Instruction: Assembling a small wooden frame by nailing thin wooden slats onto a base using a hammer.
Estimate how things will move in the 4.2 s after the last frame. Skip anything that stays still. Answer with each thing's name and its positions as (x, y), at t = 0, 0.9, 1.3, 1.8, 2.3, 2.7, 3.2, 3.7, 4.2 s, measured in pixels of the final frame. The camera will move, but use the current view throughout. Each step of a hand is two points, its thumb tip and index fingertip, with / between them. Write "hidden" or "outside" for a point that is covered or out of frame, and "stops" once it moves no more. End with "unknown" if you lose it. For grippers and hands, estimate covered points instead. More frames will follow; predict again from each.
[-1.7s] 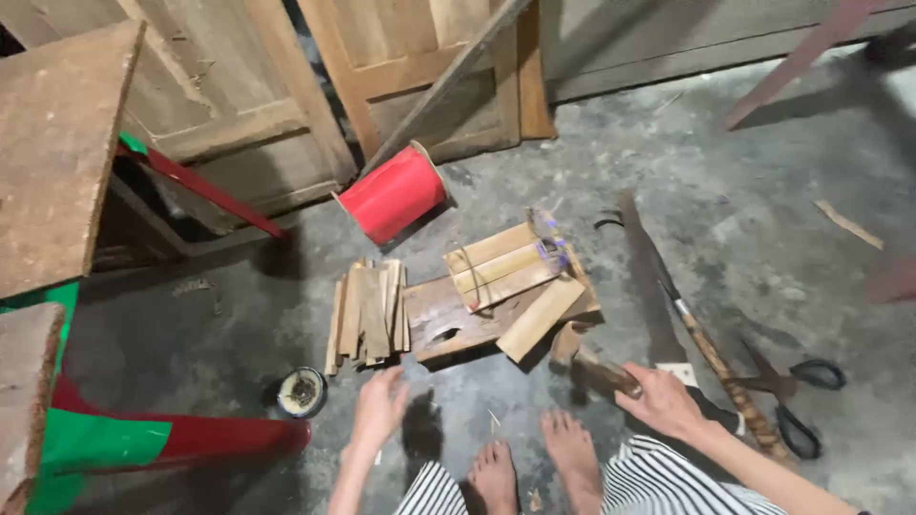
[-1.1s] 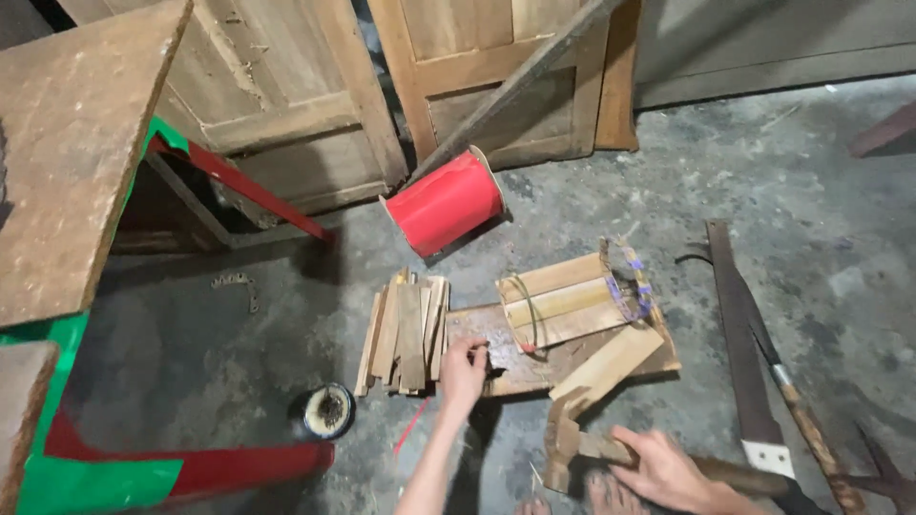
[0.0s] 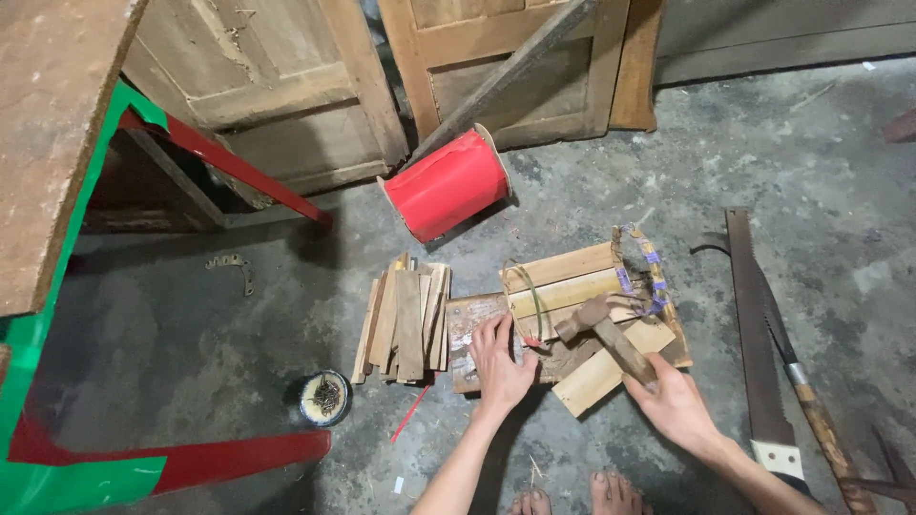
claw hammer with wooden handle: (621, 348) (574, 322) (563, 317) stops
left hand: (527, 355)/(510, 315) (543, 337)/(508, 309) (533, 337)/(507, 313) (533, 336)/(507, 312) (529, 344)/(508, 313) (529, 343)/(508, 313) (529, 342)/(507, 312) (528, 343)/(507, 313) (505, 340)/(504, 316)
right hand: (628, 380)/(632, 370) (574, 348)/(578, 337) (561, 342)/(572, 327) (561, 343)/(572, 327) (573, 348)/(587, 338) (573, 347)/(590, 338) (572, 348)/(587, 338) (564, 347)/(578, 334) (566, 347)/(584, 341)

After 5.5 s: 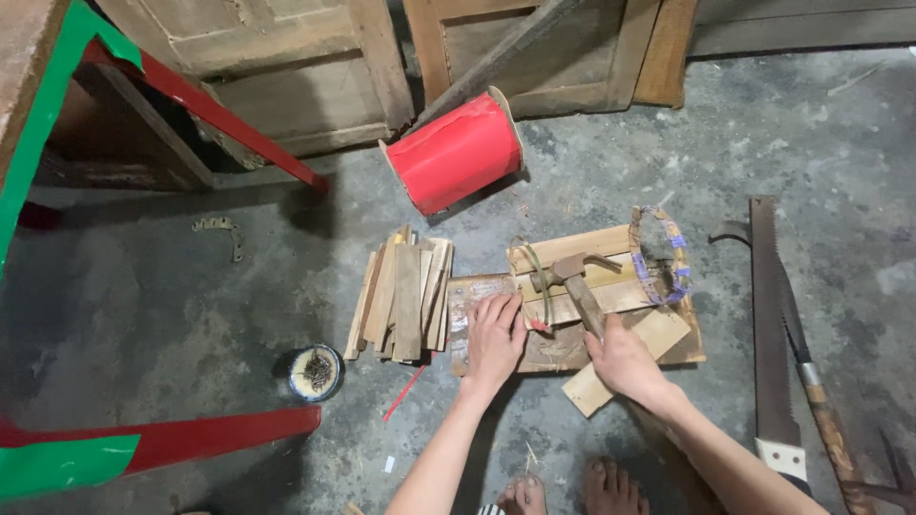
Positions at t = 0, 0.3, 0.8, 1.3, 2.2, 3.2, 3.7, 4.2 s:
left hand: (518, 319)/(520, 299) (515, 316)/(521, 299) (515, 311)/(520, 302) (504, 304)/(514, 295) (519, 284)/(511, 280) stops

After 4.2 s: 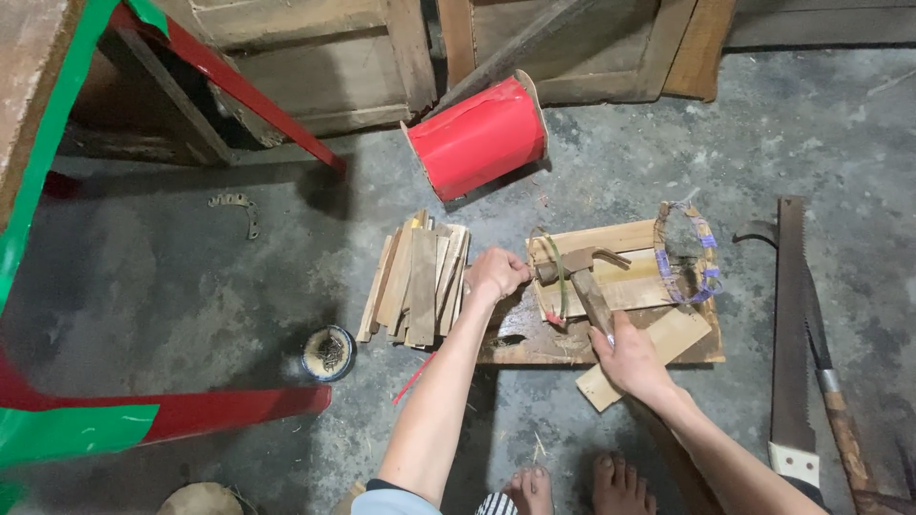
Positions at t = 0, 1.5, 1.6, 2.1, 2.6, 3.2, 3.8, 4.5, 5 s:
right hand: (592, 333)/(608, 320) (580, 331)/(597, 319) (582, 329)/(597, 317) (581, 329)/(597, 316) (588, 328)/(606, 315) (603, 337)/(619, 320) (602, 343)/(622, 329) (602, 340)/(618, 329) (573, 334)/(588, 319)

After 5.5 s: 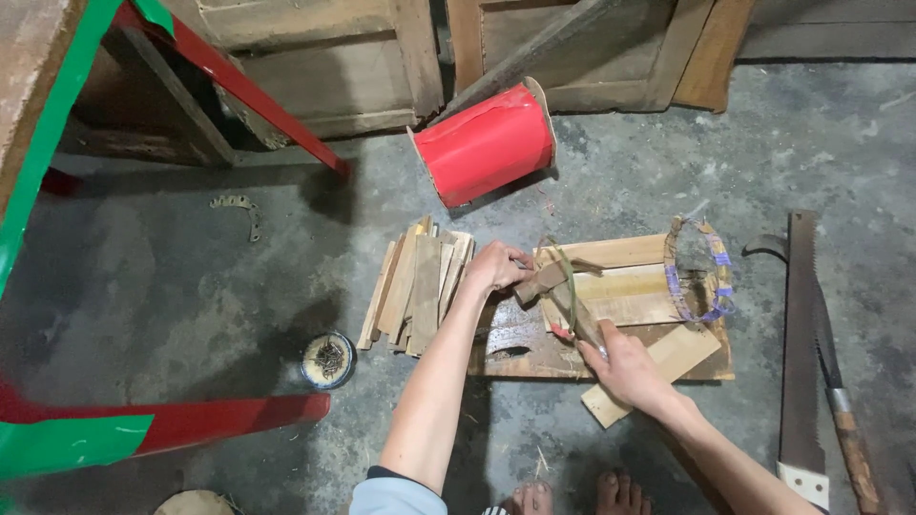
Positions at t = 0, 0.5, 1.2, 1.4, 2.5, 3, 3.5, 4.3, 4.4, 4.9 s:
right hand: (578, 350)/(592, 336) (579, 351)/(596, 336) (574, 349)/(590, 334) (575, 349)/(590, 333) (580, 357)/(592, 356) (583, 354)/(590, 352) (581, 350)/(596, 348) (578, 353)/(595, 340) stops

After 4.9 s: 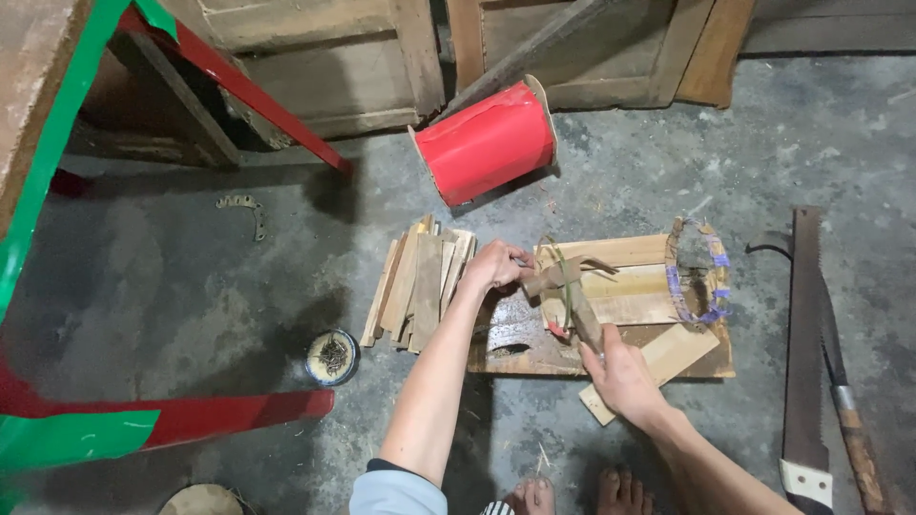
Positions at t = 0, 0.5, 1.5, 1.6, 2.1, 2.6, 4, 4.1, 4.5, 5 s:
claw hammer with wooden handle: (584, 315) (615, 334) (667, 405) (671, 408) (692, 440) (622, 319) (649, 365) (674, 388) (748, 494) (757, 499)
left hand: (528, 275)/(533, 271) (539, 280)/(532, 274) (546, 278)/(533, 275) (548, 276)/(533, 270) (546, 279)/(531, 264) (544, 282)/(529, 260) (519, 266)/(530, 268) (523, 268)/(529, 271) (535, 278)/(533, 278) (537, 276)/(526, 270)
right hand: (579, 353)/(596, 335) (617, 368)/(625, 366) (662, 438)/(666, 439) (669, 442)/(673, 446) (701, 478)/(690, 468) (620, 351)/(629, 326) (655, 405)/(656, 362) (678, 425)/(679, 384) (628, 481)/(635, 476) (755, 347)/(749, 340)

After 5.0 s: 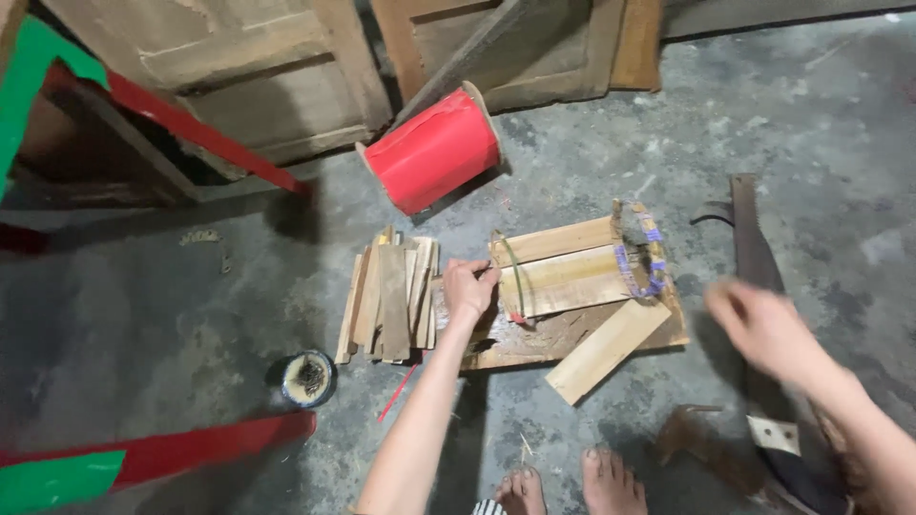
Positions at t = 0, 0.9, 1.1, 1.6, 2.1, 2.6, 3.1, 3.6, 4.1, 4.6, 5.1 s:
left hand: (497, 269)/(488, 265) (499, 278)/(492, 265) (498, 277)/(493, 267) (499, 278)/(494, 264) (496, 265)/(494, 260) (493, 281)/(488, 276) (488, 282)/(484, 278) (488, 280)/(484, 273) (488, 278)/(484, 270) (481, 293)/(480, 285) (496, 314)/(491, 301)
right hand: (704, 310)/(701, 304) (619, 251)/(628, 238) (614, 249)/(626, 232) (612, 250)/(615, 236) (612, 249)/(616, 236) (604, 263)/(611, 250) (591, 269)/(594, 253) (591, 259)/(613, 234) (591, 259)/(601, 233) (601, 264)/(615, 236) (603, 263)/(613, 240)

